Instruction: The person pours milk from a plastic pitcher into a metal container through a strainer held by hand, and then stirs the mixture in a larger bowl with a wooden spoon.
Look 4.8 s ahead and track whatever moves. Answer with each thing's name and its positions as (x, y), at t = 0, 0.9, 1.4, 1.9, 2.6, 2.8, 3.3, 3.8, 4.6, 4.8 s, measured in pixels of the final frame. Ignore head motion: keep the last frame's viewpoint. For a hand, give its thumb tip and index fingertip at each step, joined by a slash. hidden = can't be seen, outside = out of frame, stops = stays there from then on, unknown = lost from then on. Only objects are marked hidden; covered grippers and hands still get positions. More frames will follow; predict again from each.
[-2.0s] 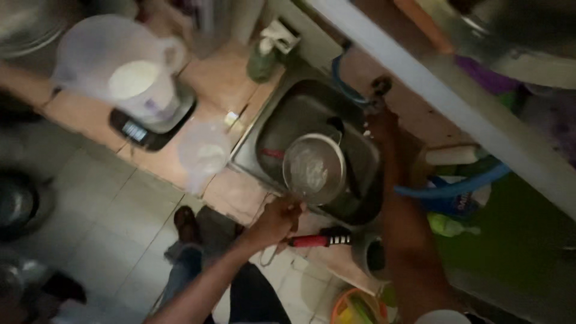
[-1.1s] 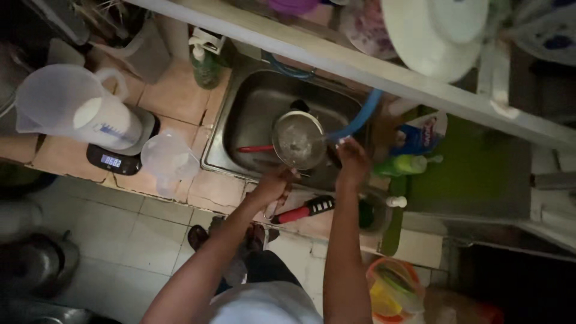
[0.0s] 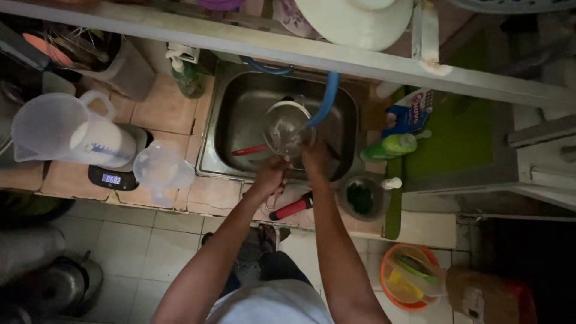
metal mesh strainer with wire handle: (289, 129) (283, 141) (283, 131) (289, 139) (289, 150) (289, 146) (285, 142) (284, 144) (283, 136) (281, 139)
left hand: (290, 156)/(291, 169) (290, 175)/(273, 151) (278, 145)/(269, 149) (276, 155)/(276, 163) (276, 144)/(273, 144) (280, 157)/(280, 158) (283, 147)/(283, 135) (287, 136)/(278, 146) (277, 160)/(275, 133) (276, 158)/(278, 145)
right hand: (302, 141)/(309, 131) (297, 141)/(297, 147) (279, 123)/(278, 129) (289, 150)/(289, 152) (297, 147)/(296, 152) (297, 143)/(295, 132) (291, 133)/(291, 143) (302, 132)/(302, 131) (285, 115)/(296, 126) (290, 127)/(289, 135)

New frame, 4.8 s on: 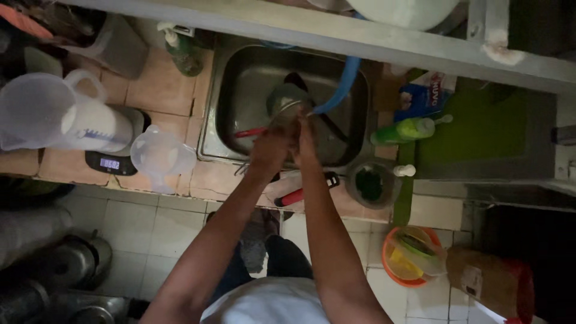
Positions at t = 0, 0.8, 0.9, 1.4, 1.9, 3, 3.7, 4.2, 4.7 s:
metal mesh strainer with wire handle: (290, 121) (287, 103) (275, 104) (235, 75) (183, 81) (214, 129) (222, 133) (201, 134) (198, 141)
small clear plastic measuring cup: (162, 155) (162, 155) (162, 155) (157, 158) (189, 154) (306, 126) (293, 127) (260, 111) (305, 118)
left hand: (284, 142)/(287, 129) (277, 124)/(272, 118) (270, 122)/(270, 108) (220, 94)/(217, 74) (168, 106)/(150, 76) (201, 141)/(194, 128) (210, 146)/(197, 130) (191, 149)/(178, 133) (187, 155)/(174, 140)
right hand: (300, 109)/(298, 117) (285, 131)/(284, 133) (286, 137)/(288, 136) (204, 194)/(206, 189) (167, 179)/(178, 176) (302, 151)/(308, 149) (287, 148)/(288, 153) (283, 113)/(281, 119) (305, 145)/(307, 156)

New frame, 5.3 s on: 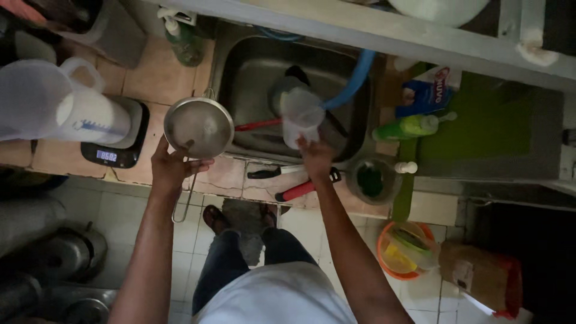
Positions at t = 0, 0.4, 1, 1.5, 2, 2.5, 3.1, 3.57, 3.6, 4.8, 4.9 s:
metal mesh strainer with wire handle: (199, 129) (204, 128) (196, 128) (186, 132) (193, 130) (190, 132) (185, 136) (191, 143) (190, 143) (192, 135) (193, 134)
small clear plastic measuring cup: (301, 115) (296, 120) (258, 107) (284, 96) (302, 110) (264, 118) (247, 94) (236, 90) (235, 95) (258, 103) (258, 103)
left hand: (189, 146)/(178, 130) (193, 146)/(181, 130) (187, 149)/(175, 131) (176, 152)/(167, 134) (183, 147)/(172, 128) (179, 152)/(166, 134) (176, 155)/(164, 139) (184, 163)/(178, 155) (182, 163)/(177, 155) (196, 154)/(172, 150) (197, 156)/(175, 149)
right hand: (313, 138)/(313, 145) (322, 144)/(319, 144) (286, 111)/(285, 122) (286, 117)/(288, 124) (304, 131)/(310, 121) (285, 113)/(284, 120) (271, 99)/(271, 109) (237, 111)/(246, 116) (235, 112)/(245, 116) (300, 97)/(299, 94) (303, 95)/(302, 91)

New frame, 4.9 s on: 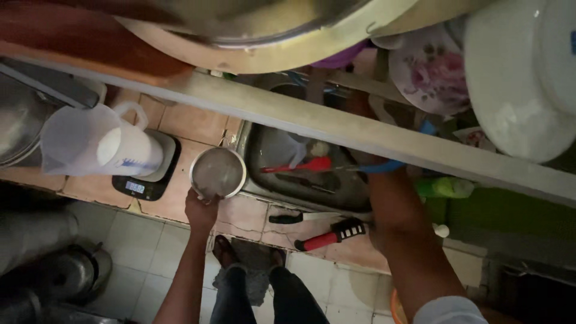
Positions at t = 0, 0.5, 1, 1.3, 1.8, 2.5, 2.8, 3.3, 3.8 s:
metal mesh strainer with wire handle: (218, 173) (212, 171) (216, 170) (215, 174) (205, 171) (177, 122) (211, 134) stops
small clear plastic measuring cup: (284, 148) (284, 144) (286, 137) (294, 112) (294, 128) (226, 175) (233, 167) (227, 153) (230, 153)
left hand: (219, 195)/(198, 186) (216, 196)/(193, 188) (219, 201)/(202, 198) (223, 199)/(206, 203) (206, 197)/(210, 201) (194, 144)/(196, 145) (208, 149)/(206, 145) (193, 162)/(178, 131) (205, 164)/(175, 132)
right hand: (327, 143)/(326, 137) (292, 145)/(302, 135) (293, 148)/(302, 147) (315, 142)/(314, 138) (288, 155)/(292, 150) (259, 147)/(255, 159) (265, 149)/(260, 158) (234, 138)/(246, 136) (233, 148)/(244, 121)

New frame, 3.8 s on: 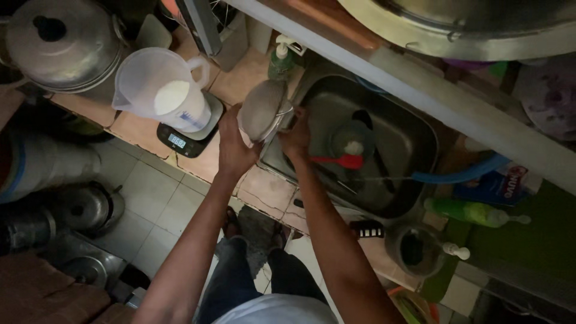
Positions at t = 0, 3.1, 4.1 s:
metal mesh strainer with wire handle: (264, 110) hidden (278, 113)
left hand: (257, 138)/(240, 101) (152, 265)/(154, 267) (128, 208)/(141, 199)
right hand: (279, 129)/(296, 105) (200, 97)/(200, 90) (228, 100)/(226, 91)

